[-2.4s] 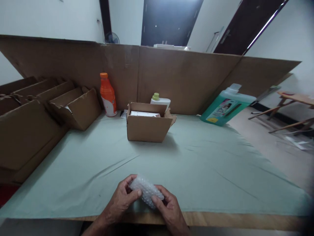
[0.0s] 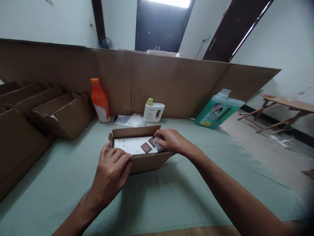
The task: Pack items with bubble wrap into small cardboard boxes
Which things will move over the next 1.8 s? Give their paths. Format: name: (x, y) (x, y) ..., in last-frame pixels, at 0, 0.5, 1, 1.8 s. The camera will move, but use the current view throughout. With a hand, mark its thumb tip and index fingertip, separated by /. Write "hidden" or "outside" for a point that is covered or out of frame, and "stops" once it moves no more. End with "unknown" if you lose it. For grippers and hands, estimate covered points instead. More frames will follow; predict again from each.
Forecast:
small open cardboard box with white carton inside: (139, 151) (139, 151) (151, 150) (58, 160)
rolled bubble wrap: (158, 144) (159, 141) (169, 144) (85, 135)
left hand: (129, 159)/(133, 159) (110, 167)/(102, 149) (133, 161)/(127, 147) (46, 185)/(32, 181)
right hand: (159, 140)/(154, 139) (183, 141)/(180, 138) (168, 162)/(167, 156) (89, 154)/(87, 139)

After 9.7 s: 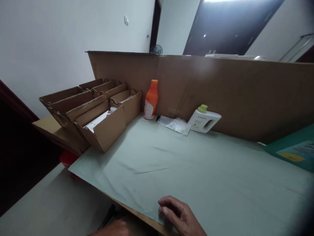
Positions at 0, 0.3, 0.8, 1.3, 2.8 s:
right hand: (163, 205)/(160, 206) (163, 194)/(160, 197) (171, 175)/(165, 176) (170, 177)/(165, 179) (131, 131)/(130, 124)

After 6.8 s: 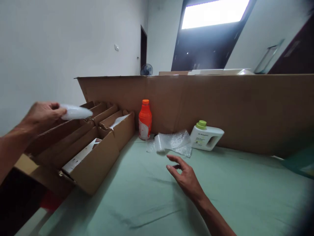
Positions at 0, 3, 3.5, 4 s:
right hand: (166, 165)/(165, 155) (172, 152)/(175, 147) stops

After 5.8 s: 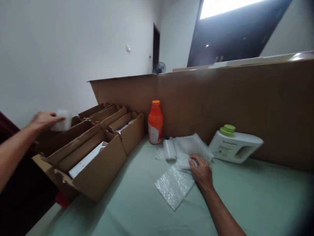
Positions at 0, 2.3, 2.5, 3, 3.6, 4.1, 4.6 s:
bubble wrap sheet: (175, 184) (175, 184) (175, 184) (180, 186) (163, 166) (161, 168) (161, 168)
rolled bubble wrap piece: (61, 120) (180, 174) (179, 174) (179, 172) (176, 160) (174, 161) (174, 161)
right hand: (191, 160)/(189, 158) (192, 162)/(189, 160) (194, 161)/(190, 160) (204, 160)/(198, 157) (177, 166)/(177, 156) (187, 169)/(184, 161) (172, 189)/(168, 176)

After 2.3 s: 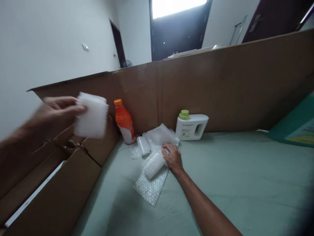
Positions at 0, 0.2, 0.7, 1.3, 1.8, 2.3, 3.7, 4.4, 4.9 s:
small open cardboard box with white carton inside: (52, 193) (52, 193) (52, 193) (52, 193) (52, 193) (55, 186) (172, 169) (176, 170) (175, 172)
bubble wrap sheet: (150, 186) (150, 186) (156, 176) (138, 162) (136, 165) (136, 165) hidden hidden hidden
rolled bubble wrap piece: (155, 165) (153, 165) (153, 163) (148, 152) (146, 155) (146, 155) hidden hidden hidden
folded bubble wrap piece: hidden (143, 140) (150, 140) (150, 140) (150, 140) (150, 140) hidden hidden hidden
right hand: (163, 149)/(161, 148) (164, 148)/(161, 148) (171, 145)/(167, 143) (151, 158)/(149, 148) (158, 158)/(155, 151) (147, 182)/(142, 171) (197, 205)/(194, 189) (200, 204)/(198, 193) (205, 206)/(200, 191)

